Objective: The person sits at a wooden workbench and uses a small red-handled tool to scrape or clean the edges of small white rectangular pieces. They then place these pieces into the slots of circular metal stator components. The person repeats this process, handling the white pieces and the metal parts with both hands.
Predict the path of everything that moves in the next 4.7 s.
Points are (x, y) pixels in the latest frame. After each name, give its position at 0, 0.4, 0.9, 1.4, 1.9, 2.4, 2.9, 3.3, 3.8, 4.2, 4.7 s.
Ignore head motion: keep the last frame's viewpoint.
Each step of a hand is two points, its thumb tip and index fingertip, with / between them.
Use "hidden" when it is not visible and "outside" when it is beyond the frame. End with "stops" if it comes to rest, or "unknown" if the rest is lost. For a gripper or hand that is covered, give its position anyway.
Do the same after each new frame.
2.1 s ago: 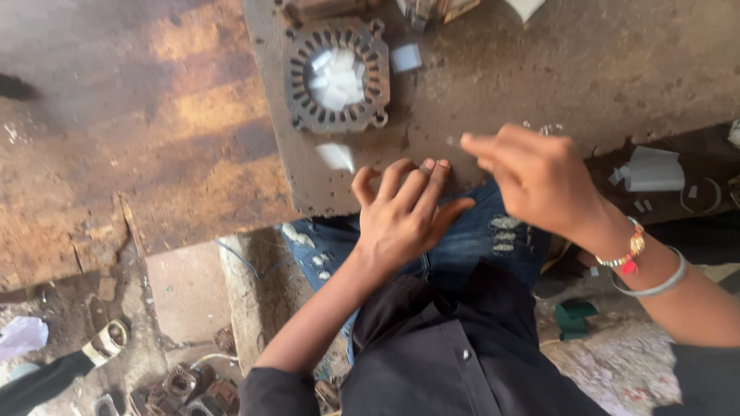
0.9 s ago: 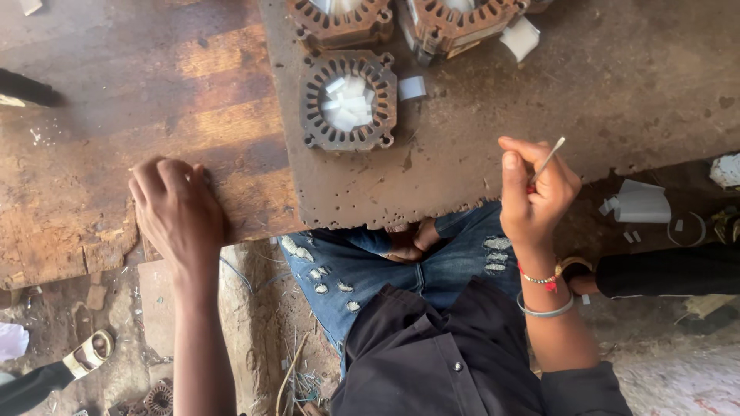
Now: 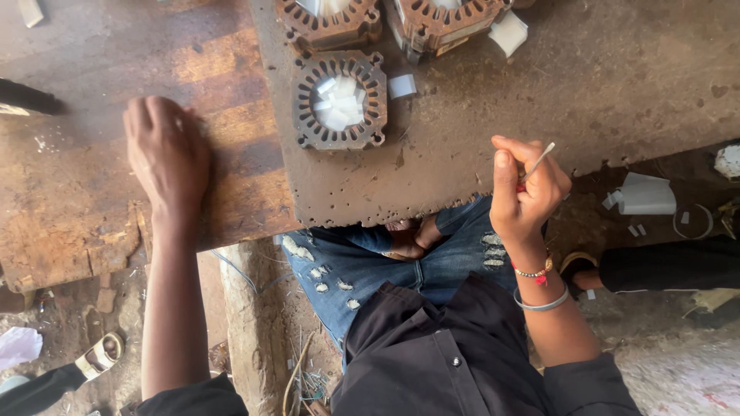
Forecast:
small red-handled screwdriver: (530, 173) (529, 175) (532, 173) (471, 189) (595, 55) (587, 36) (478, 171) (460, 173) (446, 191) (443, 173) (443, 191)
small white rectangular piece: hidden hidden hidden (412, 161) (414, 161) (457, 191) (439, 181) (428, 187) (427, 182) (428, 185) (428, 193)
left hand: (175, 108)/(176, 120) (182, 89)/(179, 102) (181, 70)/(175, 77) (431, 153)/(419, 151) (433, 158)/(423, 159) (455, 185)/(461, 173) (440, 184)/(431, 182) (432, 230)/(437, 195) (427, 222)/(431, 186) (435, 226)/(429, 188) (432, 227)/(433, 196)
right hand: (503, 151)/(498, 140) (506, 152)/(501, 142) (504, 152)/(497, 143) (443, 187)/(439, 175) (564, 30)/(570, 43) outside/(565, 3) (497, 194)/(479, 158) (480, 193)/(460, 168) (490, 208)/(451, 185) (484, 190)/(447, 170) (485, 208)/(450, 186)

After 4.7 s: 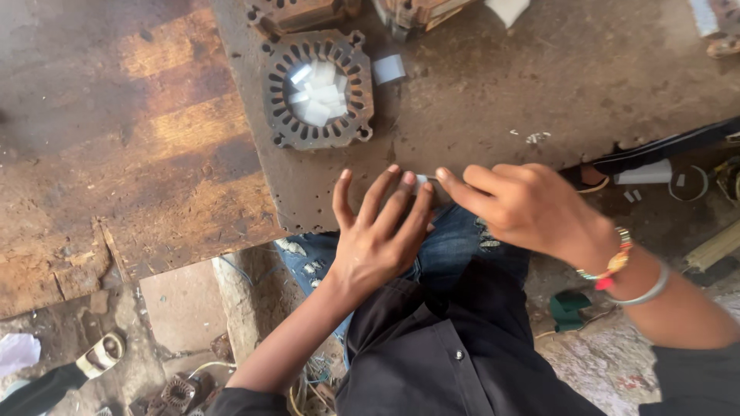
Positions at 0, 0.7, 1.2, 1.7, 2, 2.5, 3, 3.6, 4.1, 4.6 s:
small red-handled screwdriver: (436, 178) (440, 190) (469, 174) (503, 156) (504, 156) (437, 165) (432, 164) (434, 184) (438, 161) (436, 157)
small white rectangular piece: (388, 69) (388, 69) (388, 69) (400, 114) (406, 138) (415, 174) (415, 174) (413, 178) (413, 200) (413, 177)
left hand: (427, 217)/(425, 185) (420, 204)/(426, 193) (406, 197)/(411, 195) (430, 125)/(400, 73) (423, 230)/(435, 194) (432, 211)/(432, 176) (415, 216)/(416, 177) (411, 214)/(421, 188) (388, 219)/(418, 189) (429, 214)/(427, 174)
right hand: (482, 193)/(444, 172) (476, 200)/(445, 187) (471, 159)/(454, 142) (497, 144)/(486, 122) (499, 144)/(491, 123) (474, 179)/(443, 160) (482, 181)/(435, 161) (484, 190)/(441, 177) (461, 172)/(440, 153) (463, 170)/(440, 153)

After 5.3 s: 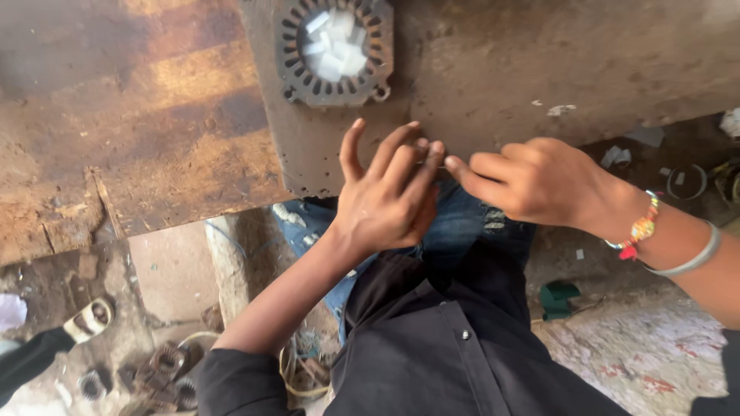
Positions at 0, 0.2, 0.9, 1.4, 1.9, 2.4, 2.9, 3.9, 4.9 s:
small red-handled screwdriver: (445, 166) (465, 163) (556, 146) (555, 147) (553, 151) (555, 153) (555, 161) (470, 123) (474, 141)
small white rectangular piece: hidden hidden hidden hidden hidden hidden (496, 78) (446, 125) (430, 140)
left hand: (427, 188)/(434, 146) (424, 212)/(439, 170) (471, 60)/outside outside outside outside (498, 75)/(488, 52) (445, 171)/(456, 133) (423, 178)/(445, 144)
right hand: (493, 175)/(456, 164) (507, 155)/(478, 147) (560, 127)/(555, 100) (563, 127)/(557, 102) (560, 128)/(555, 103) (561, 130)/(558, 108) (564, 132)/(559, 110) (513, 149)/(475, 124) (515, 166)/(482, 139)

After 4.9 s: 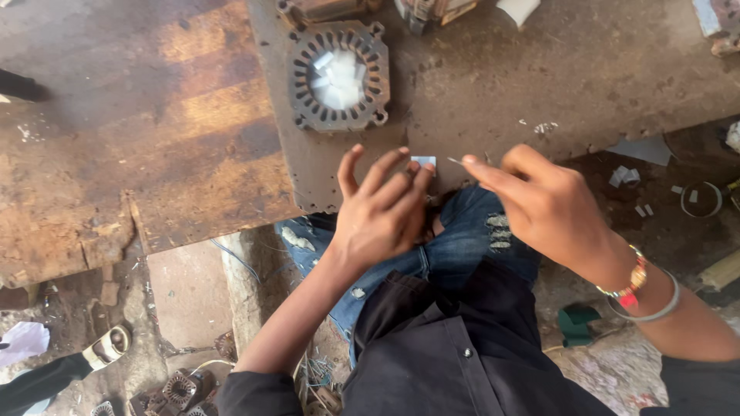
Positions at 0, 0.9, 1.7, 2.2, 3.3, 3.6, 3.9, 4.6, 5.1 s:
small red-handled screwdriver: (461, 163) hidden (534, 156) (540, 159) (541, 158) (543, 160) (537, 161) (559, 165) (562, 168)
small stack of white pieces: (518, 9) (518, 9) (518, 9) (539, 7) (513, 9) stops
small white rectangular piece: (423, 164) (413, 178) hidden hidden hidden hidden hidden hidden hidden
left hand: (418, 198)/(435, 166) (422, 202)/(423, 178) (462, 82)/(506, 35) (502, 28)/outside (572, 53)/outside (509, 36)/outside (538, 52)/(549, 41) (343, 82)/(355, 81) (365, 72)/(373, 63)
right hand: (500, 185)/(467, 161) (487, 182)/(451, 173) (539, 143)/(535, 124) (548, 143)/(542, 129) (548, 144)/(539, 131) (551, 148)/(543, 133) (551, 150)/(537, 136) (581, 153)/(565, 138) (581, 154)/(568, 141)

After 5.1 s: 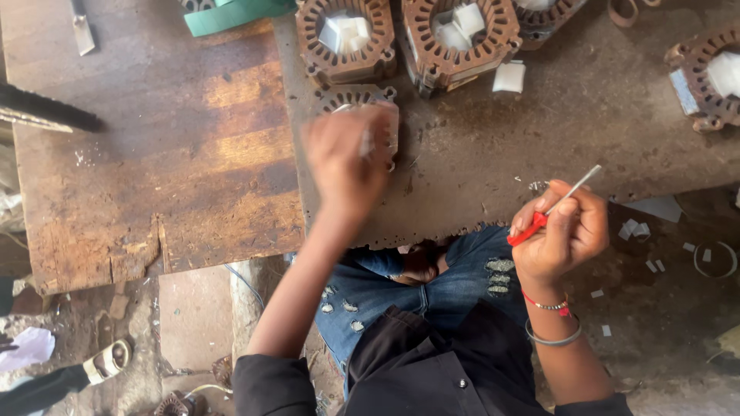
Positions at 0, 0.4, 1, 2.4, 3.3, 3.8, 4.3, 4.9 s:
small red-handled screwdriver: (549, 211) (551, 206) (547, 206) (541, 200) (463, 189) (481, 240) (462, 185) (465, 147)
small stack of white pieces: (509, 77) (524, 64) (510, 72) (483, 117) stops
small white rectangular piece: hidden hidden hidden (472, 153) (441, 186) (445, 204) (443, 226) (434, 215)
left hand: (380, 118)/(387, 112) (494, 108)/(524, 68) (493, 116)/(514, 75) (468, 195)/(470, 156) (447, 216)/(449, 180) (438, 229)/(441, 213) (439, 231)/(447, 205) (431, 205)/(428, 191)
right hand: (565, 200)/(555, 188) (566, 197)/(554, 183) (560, 197)/(548, 184) (548, 188)/(536, 177) (478, 207)/(481, 199) (510, 247)/(486, 232) (489, 209)/(466, 183) (476, 172)/(467, 141)

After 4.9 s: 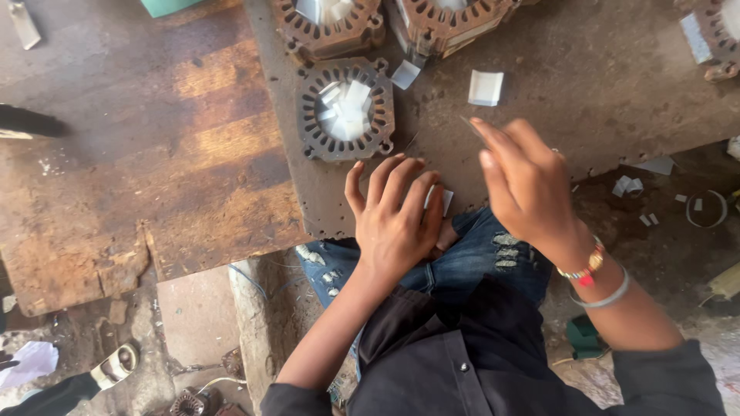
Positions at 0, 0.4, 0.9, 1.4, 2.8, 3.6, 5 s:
small red-handled screwdriver: (472, 125) (483, 167) (464, 179) (464, 184) (541, 173) (463, 190) (481, 202)
small white rectangular piece: (441, 200) (449, 205) (439, 185) (442, 187) (368, 98) stops
small white rectangular piece: (406, 74) (406, 74) (406, 74) (406, 74) hidden (432, 194) hidden
left hand: (437, 190)/(432, 175) (457, 219)/(450, 189) (448, 222)/(452, 191) (434, 221)/(446, 199) (406, 139)/(420, 106) (432, 225)/(441, 206) (434, 186)/(424, 175)
right hand: (485, 152)/(474, 118) (502, 188)/(484, 151) (506, 197)/(469, 175) (499, 203)/(473, 181) (543, 160)/(536, 144) (508, 209)/(468, 192) (508, 216)/(492, 198)

